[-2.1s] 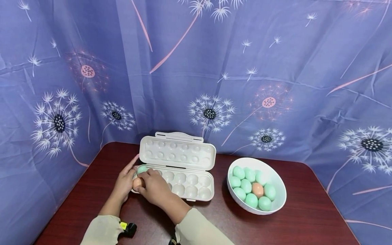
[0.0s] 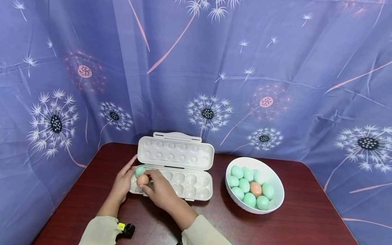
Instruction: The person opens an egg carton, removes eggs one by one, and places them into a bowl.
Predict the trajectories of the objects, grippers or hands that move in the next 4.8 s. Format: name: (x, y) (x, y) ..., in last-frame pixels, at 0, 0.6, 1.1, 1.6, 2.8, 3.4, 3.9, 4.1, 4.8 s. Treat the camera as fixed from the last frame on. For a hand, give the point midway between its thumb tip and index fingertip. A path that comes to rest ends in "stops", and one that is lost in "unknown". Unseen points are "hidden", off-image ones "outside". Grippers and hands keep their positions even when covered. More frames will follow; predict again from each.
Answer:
brown egg: (143, 180) (150, 180) (155, 180) (161, 180) (177, 176) (191, 170) (205, 164) (210, 162) (228, 157)
right hand: (144, 180) (151, 179) (156, 179) (161, 180) (178, 175) (192, 169) (207, 163) (211, 161) (230, 155)

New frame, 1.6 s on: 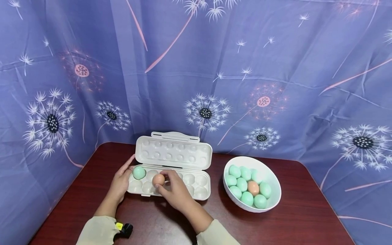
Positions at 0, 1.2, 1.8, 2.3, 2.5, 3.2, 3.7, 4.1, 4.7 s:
brown egg: (159, 180) (175, 175) (189, 169) (203, 163) (208, 162) (226, 156) (236, 156) (242, 160) (244, 164)
right hand: (159, 180) (177, 175) (190, 169) (205, 162) (209, 160) (228, 154) (238, 155) (244, 157) (247, 160)

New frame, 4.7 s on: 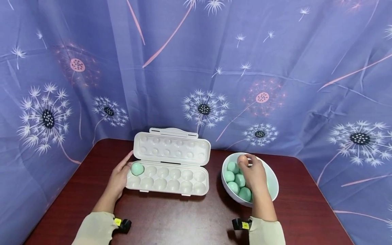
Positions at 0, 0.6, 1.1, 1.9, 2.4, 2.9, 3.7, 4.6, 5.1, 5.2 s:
right hand: (245, 157) (246, 159) (247, 162) (247, 161) (247, 159) (246, 156) (233, 153) (209, 156) (191, 158) (186, 159)

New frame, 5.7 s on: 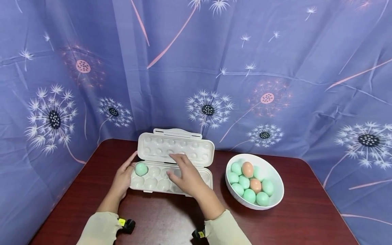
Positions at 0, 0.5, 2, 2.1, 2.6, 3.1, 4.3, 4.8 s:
right hand: (170, 163) (159, 166) (140, 168) (141, 168) (141, 169) (142, 169) (143, 165) (148, 163)

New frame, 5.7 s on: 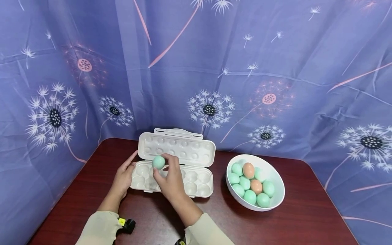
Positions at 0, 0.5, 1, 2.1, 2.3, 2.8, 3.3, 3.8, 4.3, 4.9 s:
mint green egg: (159, 163) (166, 164) (175, 164) (207, 163) (211, 162) (219, 163) (231, 166) (240, 166) (242, 170) (241, 172)
right hand: (159, 162) (166, 163) (176, 164) (208, 162) (212, 161) (220, 162) (233, 164) (242, 165) (243, 168) (242, 171)

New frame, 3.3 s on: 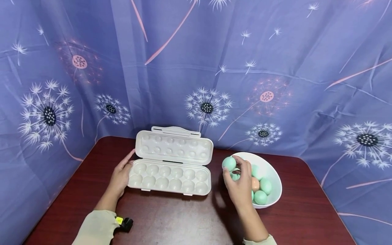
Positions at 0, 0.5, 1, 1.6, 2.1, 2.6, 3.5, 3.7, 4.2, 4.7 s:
mint green egg: (229, 164) (238, 165) (240, 168) (238, 170) (239, 172) (240, 172) (240, 173) stops
right hand: (231, 162) (239, 163) (241, 166) (240, 169) (240, 169) (242, 170) (241, 171) (242, 172) (243, 174) (244, 170)

